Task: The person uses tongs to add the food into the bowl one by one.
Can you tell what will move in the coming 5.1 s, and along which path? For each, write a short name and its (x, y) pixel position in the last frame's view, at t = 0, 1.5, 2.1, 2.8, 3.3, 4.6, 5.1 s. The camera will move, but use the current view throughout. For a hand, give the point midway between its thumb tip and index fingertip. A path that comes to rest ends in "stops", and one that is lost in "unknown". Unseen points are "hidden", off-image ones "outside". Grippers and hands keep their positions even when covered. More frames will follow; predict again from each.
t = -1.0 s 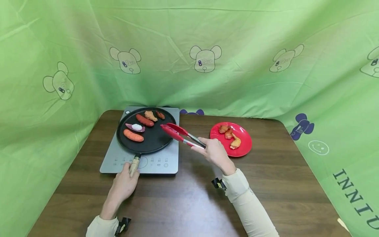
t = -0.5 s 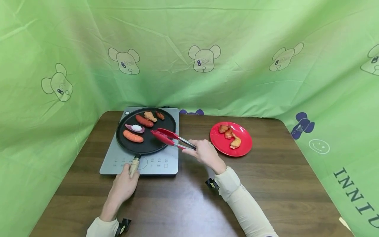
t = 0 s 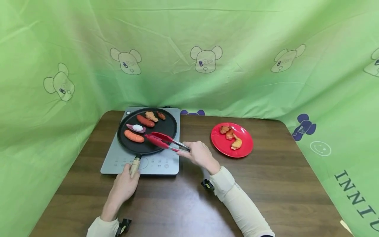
red-tipped metal tongs: (169, 144) (169, 145) (169, 144) (170, 141) (183, 138) (238, 145) (245, 148)
right hand: (185, 154) (181, 155) (181, 154) (183, 153) (196, 150) (249, 156) (259, 160)

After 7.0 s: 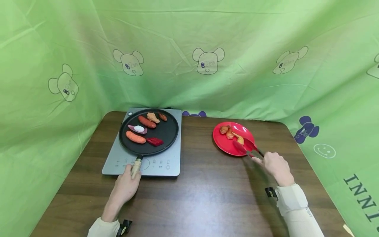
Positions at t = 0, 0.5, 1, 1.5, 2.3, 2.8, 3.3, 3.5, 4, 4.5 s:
red-tipped metal tongs: (252, 151) (254, 148) (254, 145) (248, 141) (237, 139) (224, 136) (210, 135) (205, 134) (197, 133) (189, 133)
golden chicken leg: (240, 140) (241, 137) (241, 133) (234, 128) (220, 122) (206, 119) (190, 118) (184, 117) (172, 115) (166, 117)
right hand: (264, 164) (267, 161) (266, 158) (260, 155) (248, 151) (234, 150) (221, 149) (216, 148) (207, 147) (198, 144)

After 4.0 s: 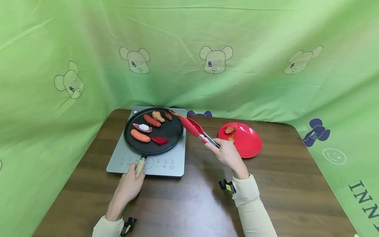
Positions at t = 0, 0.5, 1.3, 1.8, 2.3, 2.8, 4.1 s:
red-tipped metal tongs: (202, 134) (194, 133) (186, 137) (181, 136) (180, 133) (182, 130) (194, 132)
golden chicken leg: (178, 115) (171, 117) (166, 124) (165, 127) (166, 124) stops
right hand: (212, 148) (203, 145) (196, 146) (193, 147) (191, 144) (192, 140) (207, 145)

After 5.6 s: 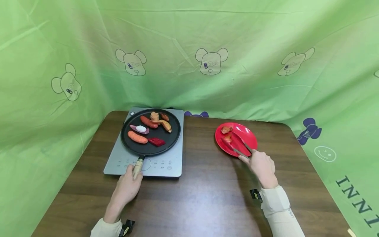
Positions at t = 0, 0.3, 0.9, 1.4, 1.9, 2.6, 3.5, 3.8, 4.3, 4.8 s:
red-tipped metal tongs: (239, 147) (239, 147) (243, 147) (243, 147) (245, 147) (249, 142) (235, 138) (227, 136) (214, 135) (203, 135)
orange-brown chicken piece: (228, 139) (228, 139) (231, 138) (233, 138) (235, 139) (238, 131) (223, 125) (215, 123) (201, 123) (190, 123)
right hand: (251, 160) (251, 161) (254, 160) (254, 159) (257, 160) (260, 154) (248, 150) (239, 149) (226, 150) (215, 148)

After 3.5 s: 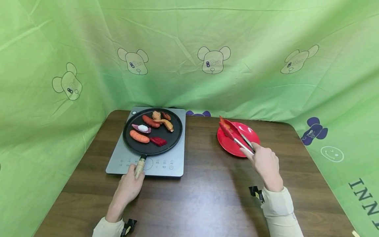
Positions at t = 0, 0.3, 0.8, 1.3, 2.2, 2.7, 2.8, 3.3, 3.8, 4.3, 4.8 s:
red-tipped metal tongs: (238, 138) (230, 136) (216, 135) (205, 134) (191, 138) (187, 138) (185, 139) (179, 137) (177, 136) (171, 134) (170, 134)
orange-brown chicken piece: (225, 124) (217, 123) (203, 122) (192, 123) (178, 128) (173, 130) (171, 130) (166, 130) (163, 129) (158, 129) (157, 130)
right hand: (251, 150) (242, 149) (228, 150) (217, 148) (203, 149) (200, 150) (199, 150) (193, 148) (190, 145) (185, 145) (183, 144)

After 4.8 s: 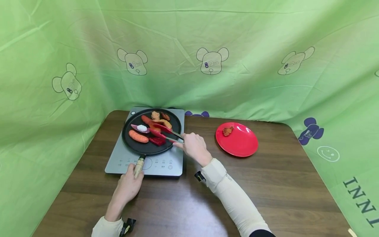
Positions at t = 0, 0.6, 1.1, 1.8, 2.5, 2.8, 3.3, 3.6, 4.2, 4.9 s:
red-tipped metal tongs: (169, 134) (168, 133) (169, 134) (170, 132) (198, 128) (211, 130) (227, 133) (233, 136) (239, 139) (245, 142)
right hand: (182, 144) (180, 143) (181, 143) (183, 141) (211, 139) (222, 141) (237, 145) (242, 146) (248, 150) (253, 156)

